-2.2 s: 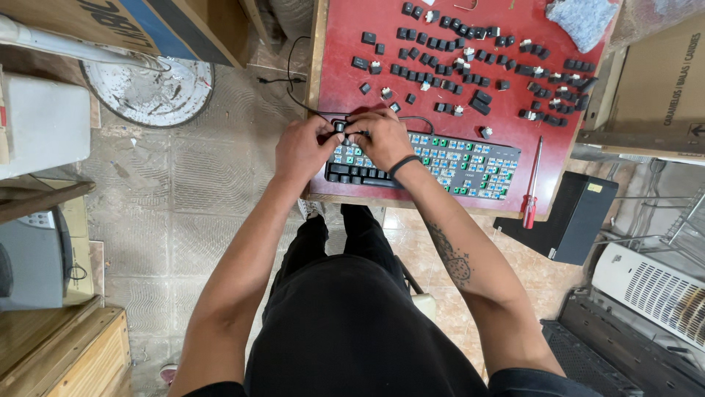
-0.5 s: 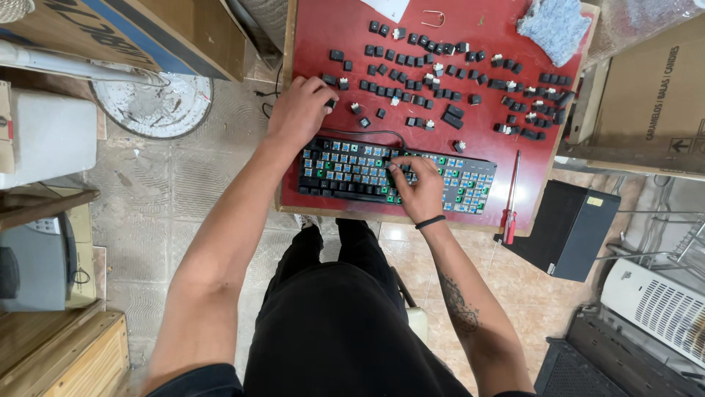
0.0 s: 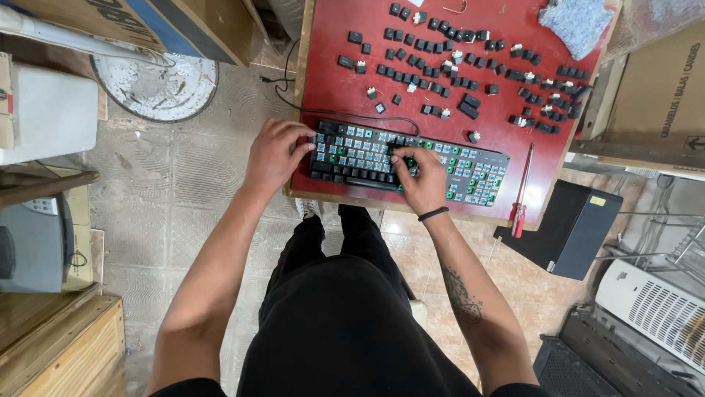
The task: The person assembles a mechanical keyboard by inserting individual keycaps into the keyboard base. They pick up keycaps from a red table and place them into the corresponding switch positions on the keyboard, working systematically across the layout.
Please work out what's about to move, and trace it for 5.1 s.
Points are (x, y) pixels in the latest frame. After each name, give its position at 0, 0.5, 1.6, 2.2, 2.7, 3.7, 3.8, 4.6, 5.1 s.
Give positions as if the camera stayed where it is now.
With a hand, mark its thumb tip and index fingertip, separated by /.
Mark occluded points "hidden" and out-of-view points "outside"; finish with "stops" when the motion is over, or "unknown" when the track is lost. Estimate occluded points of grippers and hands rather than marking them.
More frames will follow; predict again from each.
left hand: (312, 145)/(315, 135) (319, 140)/(322, 134) (322, 138)/(315, 128) (323, 137)/(316, 119) (335, 139)/(322, 94) (323, 147)/(330, 143) (319, 147)/(325, 145) (310, 143)/(324, 133) (312, 146)/(327, 135)
right hand: (395, 158)/(395, 154) (392, 172)/(392, 169) (386, 176)/(386, 174) (392, 183)/(392, 180) (393, 183)/(395, 180) (394, 180)/(394, 176) (393, 179)/(394, 175) (389, 185)/(390, 182) (387, 188)/(389, 184)

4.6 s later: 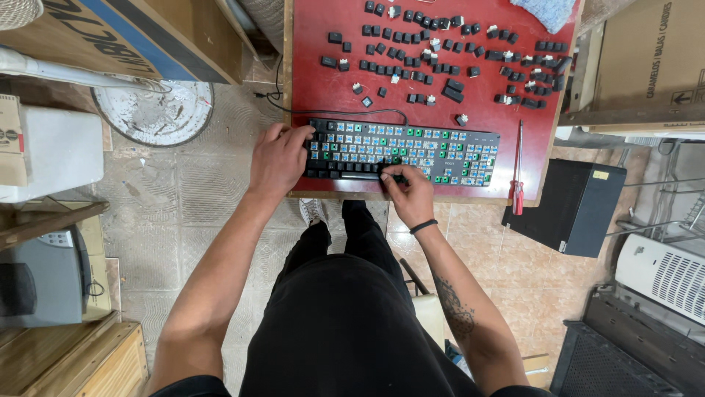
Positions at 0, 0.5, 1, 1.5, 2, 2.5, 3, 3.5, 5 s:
wide black keycap: (335, 37) (335, 37) (335, 37) (335, 37) (335, 37) (338, 42) (313, 140) (307, 148) (311, 147)
left hand: (302, 143)/(314, 131) (305, 146)/(318, 134) (307, 150)/(323, 137) (311, 156)/(325, 137) (314, 110)/(324, 96) (326, 45)/(331, 36) (305, 149)/(307, 137) (300, 146)/(306, 143) (316, 145)/(307, 139)
right hand: (383, 176)/(384, 172) (382, 178)/(383, 174) (382, 185)/(383, 182) (378, 191)/(379, 187) (381, 186)/(381, 183) (404, 178)/(403, 176) (388, 171)/(388, 168) (373, 185)/(373, 182) (366, 192)/(367, 188)

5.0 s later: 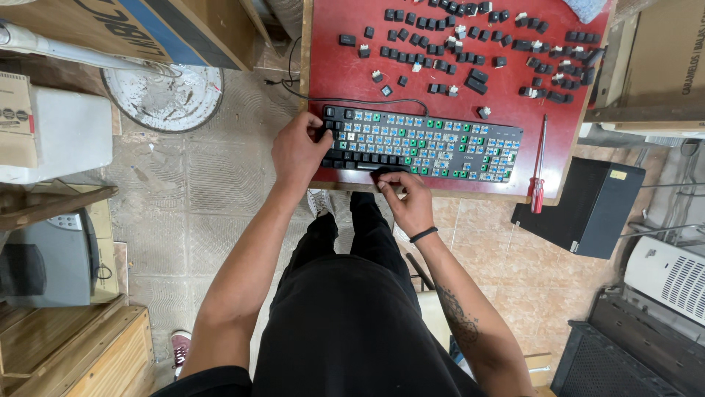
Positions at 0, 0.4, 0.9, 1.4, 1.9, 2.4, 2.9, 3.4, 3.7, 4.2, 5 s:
wide black keycap: (347, 40) (347, 40) (347, 40) (341, 45) (324, 142) (330, 145) (335, 147) (335, 167) (337, 169) (328, 149) (330, 145)
left hand: (329, 133)/(320, 126) (327, 131)/(320, 121) (330, 100)/(320, 84) (339, 53)/(339, 38) (321, 143)/(321, 132) (327, 147)/(327, 144) (326, 148)/(327, 141) (323, 162)/(329, 157) (333, 174)/(334, 166) (322, 152)/(320, 144) (326, 141)/(324, 139)
right hand: (380, 183)/(381, 179) (380, 180)/(381, 177) (389, 184)/(390, 179) (401, 188)/(400, 186) (389, 185)/(390, 181) (386, 187)/(388, 181) (349, 154)/(348, 147) (338, 176)/(335, 175) (344, 176)/(342, 171) (338, 154)/(335, 146) (340, 146)/(336, 147)

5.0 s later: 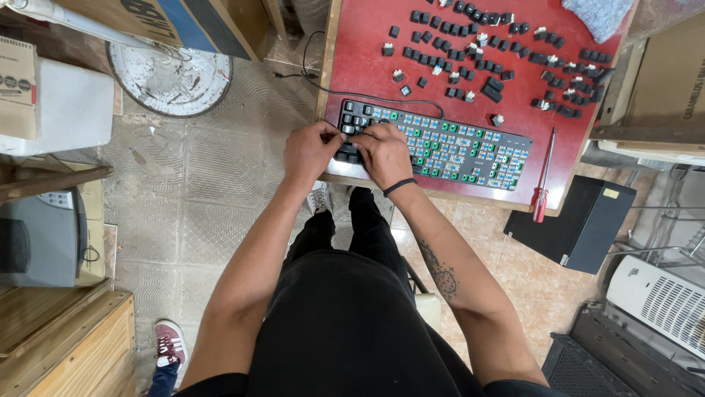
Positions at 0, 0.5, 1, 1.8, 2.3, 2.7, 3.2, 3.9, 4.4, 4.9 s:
wide black keycap: (346, 139) (344, 139) (353, 126) (351, 136) (347, 138) (348, 137) (345, 139) (347, 138) hidden hidden
left hand: (343, 135)/(340, 133) (343, 137)/(337, 134) (341, 126)/(349, 118) (345, 133)/(347, 126) (344, 137)/(345, 133) (343, 137)/(342, 132) (338, 134)/(338, 129) (348, 137)/(340, 114) (348, 138)/(341, 95) (351, 139)/(343, 97)
right hand: (355, 141)/(351, 141) (351, 144)/(351, 144) (361, 136)/(360, 125) (356, 142)/(354, 133) (354, 141)/(353, 140) (354, 142)/(352, 142) (375, 131)/(362, 129) (377, 146)/(363, 138) (409, 179)/(403, 172) (409, 178)/(404, 172)

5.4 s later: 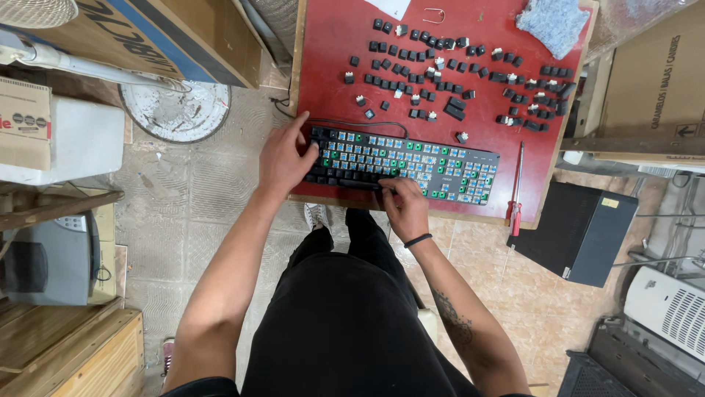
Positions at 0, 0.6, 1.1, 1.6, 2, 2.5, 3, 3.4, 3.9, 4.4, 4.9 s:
black keycap with white switch: (349, 77) (346, 76) (334, 100) (340, 143) (335, 151) (336, 166) (348, 198) (370, 220) (395, 228) (407, 232) (394, 211)
left hand: (317, 149)/(309, 113) (346, 84)/(349, 68) (334, 108)/(337, 93) (343, 156)/(346, 128) (338, 164)/(337, 129) (313, 142)/(329, 134) (330, 170)/(344, 163) (345, 196)/(360, 193) (372, 212)/(379, 200) (390, 221)/(395, 210) (392, 212)/(394, 196)
right hand: (386, 190)/(380, 183) (406, 187)/(398, 182) (405, 172)/(398, 167) (350, 154)/(342, 142) (340, 161)/(338, 152) (335, 169)/(336, 159) (348, 200)/(351, 193) (370, 220)/(372, 213) (394, 229)/(398, 222) (406, 234)/(408, 226) (394, 217)/(396, 208)

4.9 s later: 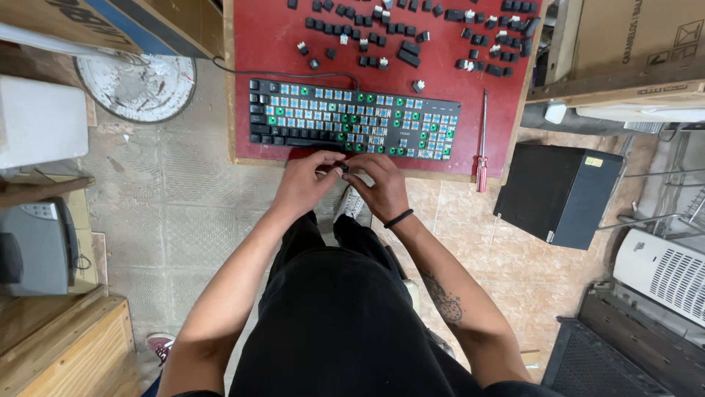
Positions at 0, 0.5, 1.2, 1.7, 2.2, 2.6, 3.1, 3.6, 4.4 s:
black keycap with white switch: (342, 167) (290, 17) stops
small black keycap: (310, 22) (310, 22) (313, 32) (306, 67) (306, 73) (312, 68) (338, 73) (314, 47) (314, 47)
left hand: (340, 168)/(343, 152) (288, 24)/(289, 12) (312, 41)/(306, 24) (306, 78)/(307, 59) (306, 82)/(307, 65) (277, 75)/(279, 53) (238, 105)/(238, 92) (245, 102)/(246, 93) (299, 59)/(305, 43)
right hand: (345, 174)/(346, 165) (345, 161)/(346, 159) (366, 147)/(366, 144) (347, 104)/(346, 97) (311, 80)/(312, 64) (313, 81)/(314, 63) (343, 83)/(344, 69) (326, 63)/(323, 46) (384, 95)/(383, 83)

